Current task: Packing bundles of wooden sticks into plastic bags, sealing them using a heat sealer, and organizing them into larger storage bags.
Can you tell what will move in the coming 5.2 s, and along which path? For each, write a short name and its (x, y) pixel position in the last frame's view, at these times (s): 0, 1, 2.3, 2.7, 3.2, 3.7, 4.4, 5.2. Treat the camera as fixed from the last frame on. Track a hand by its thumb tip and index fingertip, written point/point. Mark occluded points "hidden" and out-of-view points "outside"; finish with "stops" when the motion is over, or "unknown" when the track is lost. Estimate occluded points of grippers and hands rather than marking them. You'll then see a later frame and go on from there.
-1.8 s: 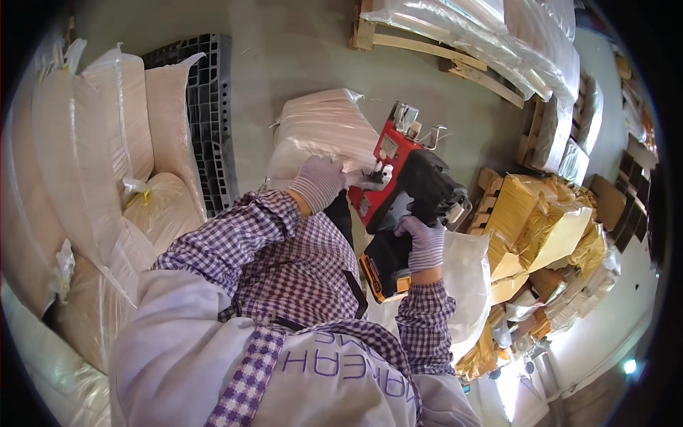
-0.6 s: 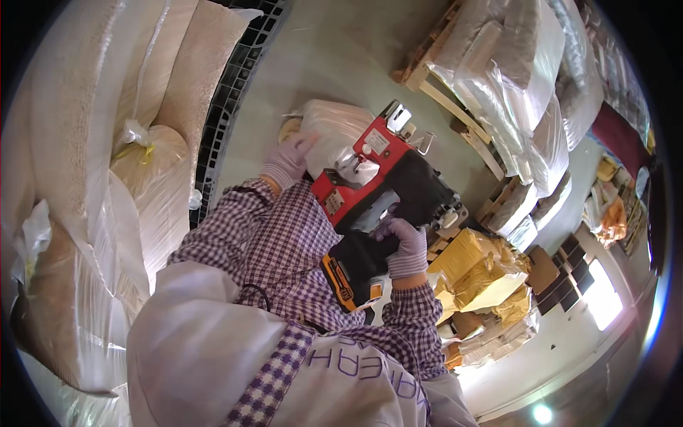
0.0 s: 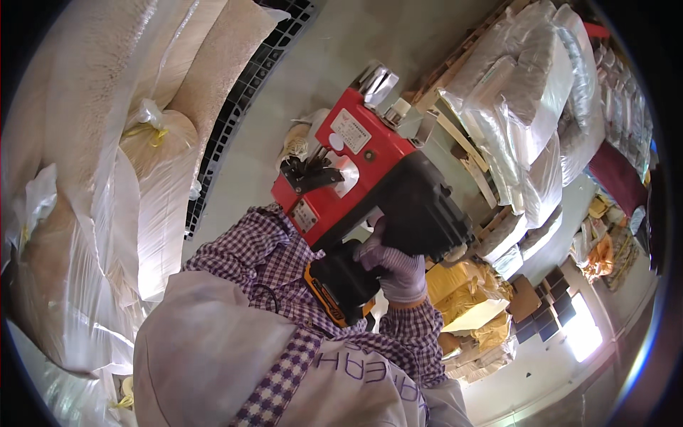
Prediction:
red and black handheld bag stitcher: (368, 192) (362, 251) (412, 272) (414, 265) (415, 258) (409, 249) (395, 213) (382, 169)
large filled translucent sack: (312, 130) (347, 180) (375, 178) (376, 181) (374, 177) (377, 174) (364, 144) (335, 116)
left hand: (350, 173)/(348, 162) (327, 177)/(314, 189) (388, 236)/(389, 234) (388, 243)/(388, 241) (391, 243)/(394, 238) (341, 192)/(351, 184) (346, 184)/(358, 174) (347, 161)/(351, 152)
right hand: (374, 258)/(375, 227) (356, 257)/(357, 255) (401, 291)/(406, 286) (403, 282)/(407, 278) (406, 274)/(408, 274) (409, 264)/(413, 259) (404, 233)/(406, 229) (380, 250)/(382, 233)

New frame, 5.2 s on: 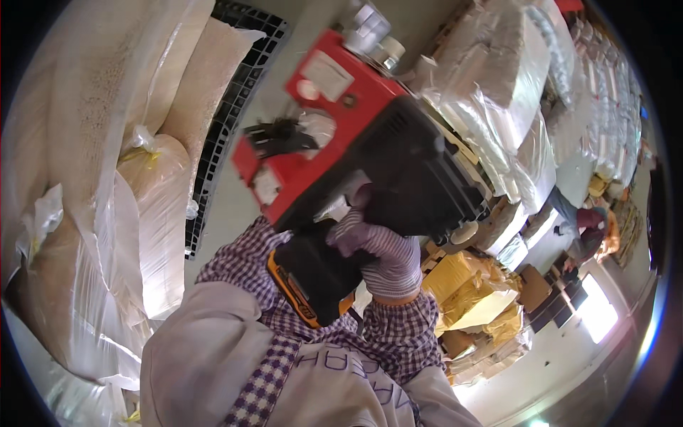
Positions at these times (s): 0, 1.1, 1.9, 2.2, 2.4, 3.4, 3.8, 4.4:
red and black handheld bag stitcher: (357, 165) (355, 241) hidden hidden hidden (353, 253) stops
large filled translucent sack: (315, 126) (295, 183) (354, 109) outside outside (482, 29) stops
left hand: (332, 168)/(334, 158) (301, 180)/(292, 181) outside/(324, 17) unknown
right hand: (356, 239)/(357, 222) (353, 248)/(348, 254) (446, 173)/(447, 179) (581, 51)/(577, 52) unknown

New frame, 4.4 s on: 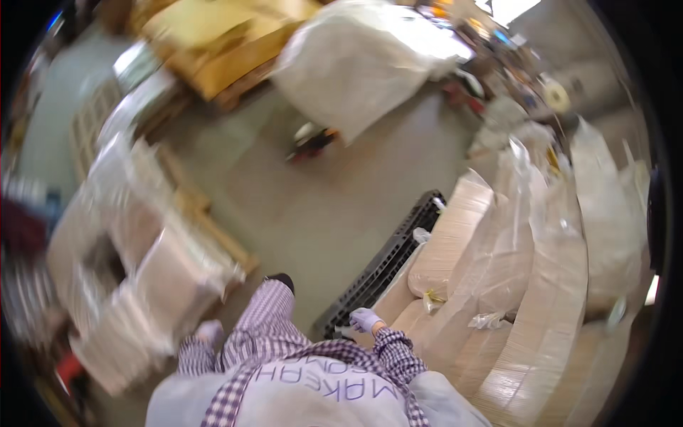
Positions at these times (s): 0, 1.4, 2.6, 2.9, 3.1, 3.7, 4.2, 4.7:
bundle of wrapped wooden sticks: hidden hidden (458, 48) (463, 43) (464, 45) (457, 50) (456, 51) (474, 46)
left hand: (222, 324)/(219, 326) (464, 83)/(460, 84) (462, 42)/(455, 37) (465, 36)/(457, 36) (465, 39)/(459, 39) (457, 46)/(451, 44) (460, 44)/(454, 47) (476, 56)/(476, 43)
right hand: (353, 315)/(351, 319) (507, 96)/(506, 98) (459, 45)/(459, 48) (464, 39)/(457, 42) (466, 41)/(459, 41) (461, 46)/(461, 41) (459, 44)/(454, 45) (483, 51)/(475, 40)

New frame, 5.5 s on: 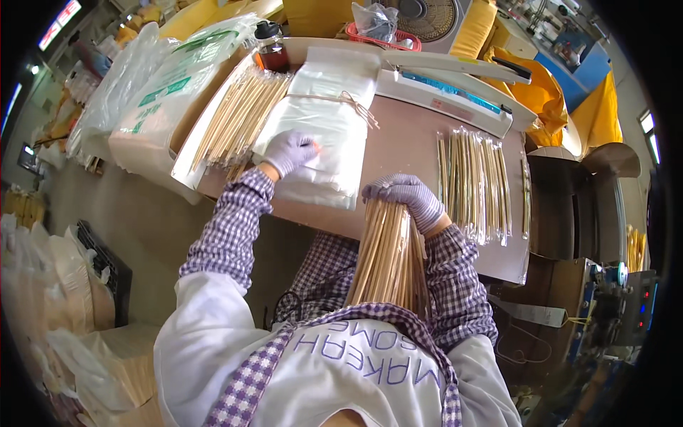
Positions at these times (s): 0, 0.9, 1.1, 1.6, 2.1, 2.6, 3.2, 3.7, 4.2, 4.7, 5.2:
bundle of wrapped wooden sticks: (391, 251) (386, 256) (390, 261) (379, 178) (388, 159) (388, 159) (388, 159) (388, 159) (396, 156) (413, 218) (462, 120)
bundle of wrapped wooden sticks: (474, 186) (474, 186) (474, 186) (474, 186) (474, 186) (459, 184) (493, 179) (423, 265) (389, 267) (429, 266) (484, 129)
small clear plastic bag: (322, 128) (359, 180) (397, 178) (380, 172) (387, 164) (387, 164) (387, 164) (387, 164) (394, 166) (417, 229) (470, 103)
left hand: (320, 147)/(313, 147) (355, 156)/(352, 162) (399, 213)/(397, 205) (382, 200)/(383, 202) (444, 161)/(433, 152) (465, 151)/(447, 158) (475, 226)/(492, 171) (408, 247)/(405, 209) (404, 208)/(407, 200) (441, 228)/(454, 219) (436, 16)/(435, 18)
right hand: (389, 194)/(379, 191) (399, 191)/(388, 207) (396, 200)/(384, 192) (436, 204)/(430, 194) (532, 183)/(534, 186) (462, 155)/(466, 163) (470, 201)/(501, 164) (452, 211)/(444, 207) (398, 227)/(404, 204) (451, 220)/(460, 208) (541, 80)/(533, 70)

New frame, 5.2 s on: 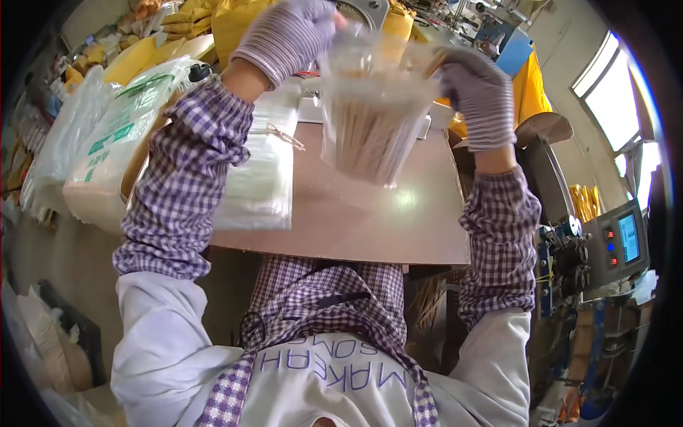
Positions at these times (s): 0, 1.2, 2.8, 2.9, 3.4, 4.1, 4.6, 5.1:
bundle of wrapped wooden sticks: (368, 128) (376, 173) (368, 157) stops
bundle of wrapped wooden sticks: (379, 130) (384, 172) (372, 156) stops
small clear plastic bag: (374, 112) (379, 165) (365, 153) stops
white lever heat sealer: hidden (347, 116) (387, 110) (370, 111) stops
large plastic bag with green print: (117, 139) (117, 139) (117, 139) (117, 139) (117, 139) (115, 153) (124, 179) (131, 199)
left hand: (332, 44)/(333, 46) (379, 130)/(383, 134) (145, 214)/(154, 210) (133, 236)/(138, 237) (132, 217)/(141, 211) (80, 211)/(83, 212) (119, 215)/(125, 211) (87, 227)/(72, 214)
right hand: (434, 75)/(426, 69) (434, 78)/(438, 64) (433, 121)/(439, 95) (417, 120)/(422, 94) (412, 113)/(415, 82) (397, 186)/(388, 149) (166, 230)/(162, 211) (199, 227)/(204, 223)

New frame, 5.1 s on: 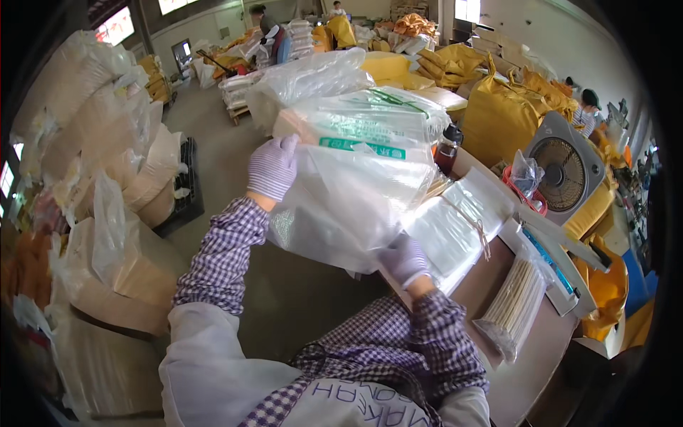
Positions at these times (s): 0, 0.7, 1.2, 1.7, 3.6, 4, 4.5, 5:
bundle of wrapped wooden sticks: (514, 305) (510, 301) (464, 329) (408, 318) (482, 179) (469, 193) (329, 280) hidden
bundle of wrapped wooden sticks: (518, 307) (514, 304) (468, 332) (415, 321) (481, 179) (467, 193) (327, 279) hidden
small clear plastic bag: (516, 301) (514, 296) (469, 320) (412, 314) (479, 180) (462, 193) (324, 278) hidden
large plastic bag with green print: (347, 176) (376, 189) (380, 191) (384, 195) (484, 244) (490, 274) (369, 311) (339, 289)
left hand: (300, 158)/(297, 137) (402, 208)/(413, 174) (416, 246)/(421, 237) (419, 219)/(426, 209) (380, 249)/(389, 237) (391, 357)/(395, 355) (313, 348)/(321, 351) (313, 229)/(322, 240)
right hand: (379, 247)/(383, 247) (517, 307)/(521, 313) (478, 358)/(467, 337) (428, 343)/(418, 317) (526, 305)/(508, 292) (506, 286)/(483, 271) (406, 282)/(397, 268) (342, 279)/(344, 264)

